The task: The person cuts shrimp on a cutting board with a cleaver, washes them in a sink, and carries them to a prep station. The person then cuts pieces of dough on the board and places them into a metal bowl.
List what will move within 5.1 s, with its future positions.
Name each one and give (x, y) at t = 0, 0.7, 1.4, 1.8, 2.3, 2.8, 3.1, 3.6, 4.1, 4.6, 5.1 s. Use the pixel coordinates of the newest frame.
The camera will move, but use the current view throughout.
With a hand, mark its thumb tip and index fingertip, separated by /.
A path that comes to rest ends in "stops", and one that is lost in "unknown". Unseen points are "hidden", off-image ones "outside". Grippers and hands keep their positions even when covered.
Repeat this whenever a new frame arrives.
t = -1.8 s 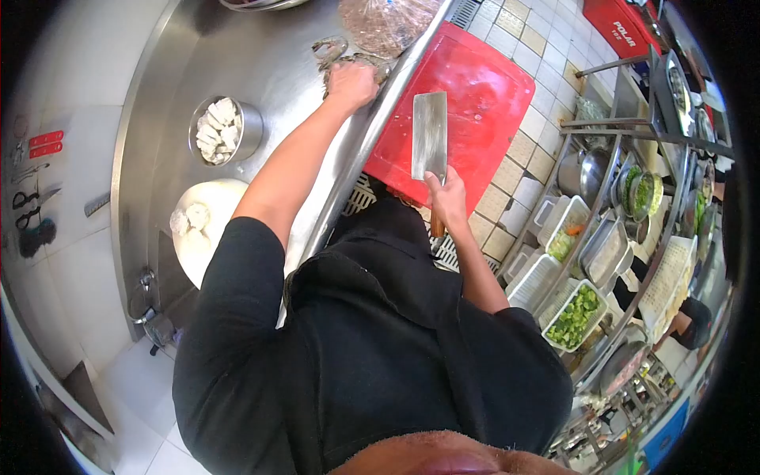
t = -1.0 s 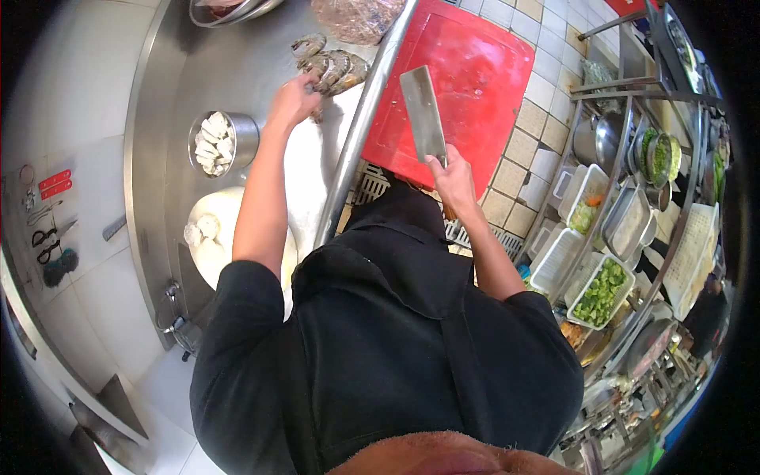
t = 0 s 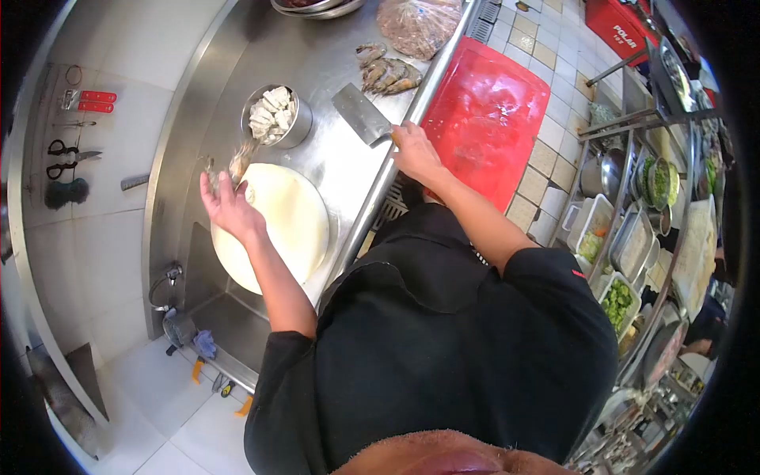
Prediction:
raw grey shrimp: (236, 166) (439, 192) (576, 117) (592, 82) (591, 55) (572, 20) (572, 2) (642, 8) (665, 27) hidden (689, 71)
left hand: (224, 174)/(206, 173) (427, 197)/(423, 179) (567, 114)/(564, 108) (585, 81)/(584, 78) (587, 50)/(586, 49) (571, 16)/(564, 14) (573, 0)/(568, 0) (639, 3)/(638, 4) (663, 22)/(663, 24) unknown
right hand: (398, 152)/(396, 128) (469, 218)/(471, 208) (612, 196)/(607, 193) (621, 160)/(616, 158) unknown

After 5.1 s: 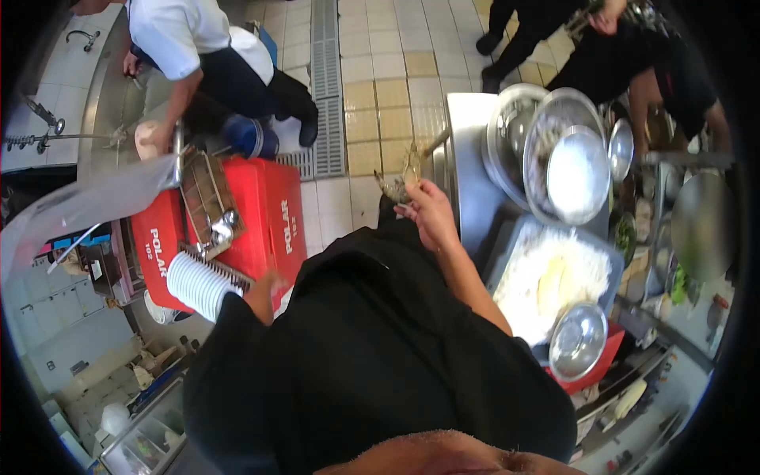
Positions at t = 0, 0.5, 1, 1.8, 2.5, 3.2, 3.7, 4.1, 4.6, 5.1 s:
raw grey shrimp: (404, 186) (364, 57) outside outside (325, 8) (301, 1) hidden hidden hidden hidden
blue and white cooler box with rope handle: (266, 47) (266, 47) (266, 47) (266, 47) (255, 61) (270, 41) (274, 34) (276, 46) stops
left hand: (283, 269)/(281, 265) (305, 165)/(303, 163) (322, 12)/(320, 16) (301, 22)/(301, 29) (266, 47)/(252, 55) (298, 29)/(285, 35) (299, 26)/(291, 29) (295, 53)/(293, 58) (291, 56)/(288, 62) (280, 57)/(283, 60)
right hand: (408, 184)/(403, 182) (366, 60)/(369, 65) outside outside (325, 6)/(326, 10) (302, 0)/(301, 3) (301, 4)/(303, 7) outside stops

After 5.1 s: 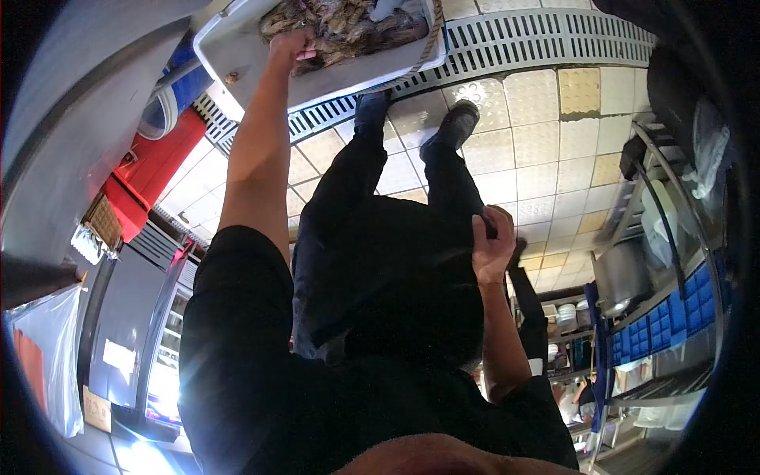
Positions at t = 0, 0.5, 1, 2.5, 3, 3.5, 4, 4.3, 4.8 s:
raw grey-brown shrimp: (304, 62) (259, 163) (237, 243) (172, 326) (170, 343) (167, 331) (180, 349) (209, 354) (239, 359)
left hand: (310, 32)/(308, 40) (246, 168)/(253, 162) (230, 249)/(236, 239) (182, 333)/(180, 328) (174, 348)/(174, 343) (171, 334)/(170, 329) (182, 350)/(183, 348) (210, 354)/(212, 354) (238, 361)/(243, 359)
right hand: (476, 217)/(486, 209) (424, 223)/(432, 213) unknown

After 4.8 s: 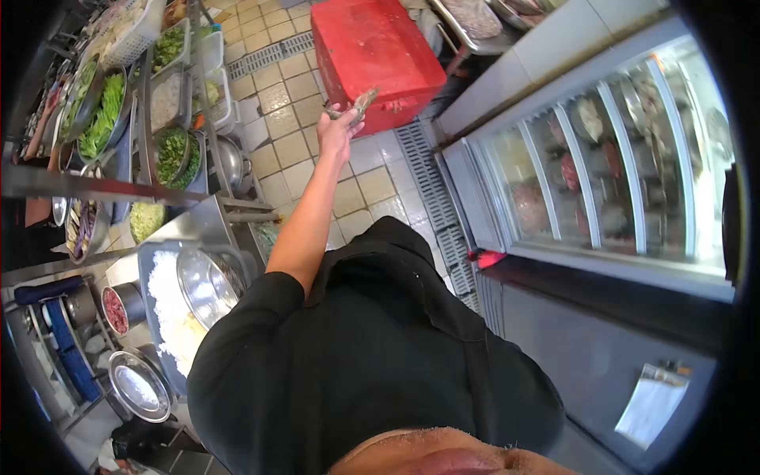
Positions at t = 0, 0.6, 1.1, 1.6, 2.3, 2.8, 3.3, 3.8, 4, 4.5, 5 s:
raw grey-brown shrimp: (357, 108) (267, 50) outside outside outside outside outside outside stops
left hand: (352, 112)/(339, 107) (259, 54)/(257, 53) outside outside outside outside outside outside stops
right hand: (436, 296)/(437, 300) (381, 66)/(380, 73) (352, 9)/(351, 16) outside outside outside outside outside outside outside outside

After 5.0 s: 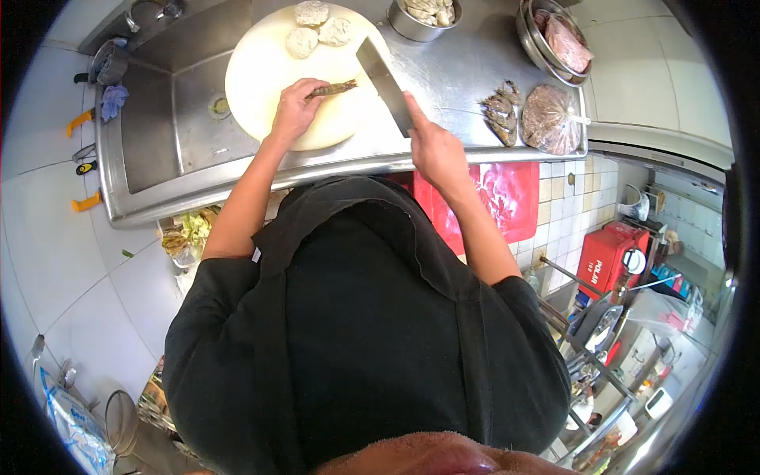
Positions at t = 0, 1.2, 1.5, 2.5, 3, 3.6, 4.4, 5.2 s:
cleaver with wooden handle: (389, 94) (390, 104) (389, 106) (397, 111) (399, 113) (397, 111) (393, 109) (415, 108)
raw grey-brown shrimp: (329, 90) (352, 106) (352, 102) (363, 101) (364, 100) (363, 97) (360, 99) (316, 86)
left hand: (321, 99)/(327, 86) (353, 113)/(355, 98) (348, 111)/(351, 99) (358, 104)/(362, 87) (361, 102)/(357, 91) (359, 100)/(354, 91) (353, 101)/(349, 92) (306, 88)/(310, 77)
right hand: (415, 135)/(411, 93) (399, 127)/(407, 98) (400, 132)/(405, 104) (404, 140)/(414, 111) (405, 145)/(418, 114) (406, 147)/(416, 114) (413, 138)/(412, 101) (420, 147)/(431, 114)

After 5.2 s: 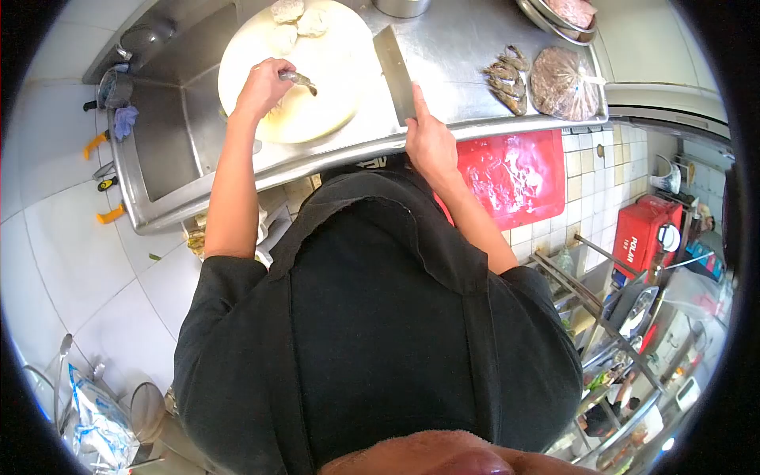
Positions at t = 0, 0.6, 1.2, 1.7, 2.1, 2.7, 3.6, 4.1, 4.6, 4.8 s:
cleaver with wooden handle: (398, 83) (401, 73) (397, 88) (389, 77) (383, 73) (382, 75) (380, 88) (397, 92) (393, 94) (380, 83)
raw grey-brown shrimp: (298, 78) (319, 86) (343, 74) (350, 77) stops
left hand: (288, 82)/(291, 71) (310, 85)/(320, 77) (343, 91)/(346, 78) (343, 86)/(347, 72) (346, 88)/(349, 75) (345, 86)/(346, 77) (344, 86)/(346, 77) (343, 87)/(346, 77) (349, 83)/(346, 73) (351, 83)/(344, 75)
right hand: (410, 124)/(417, 87) (420, 111)/(424, 74) (410, 119)/(419, 88) (397, 98)/(407, 72) (391, 95)/(401, 68) (391, 96)/(400, 68) (394, 112)/(399, 84) (416, 109)/(408, 81) (410, 119)/(412, 90) (391, 108)/(398, 80)

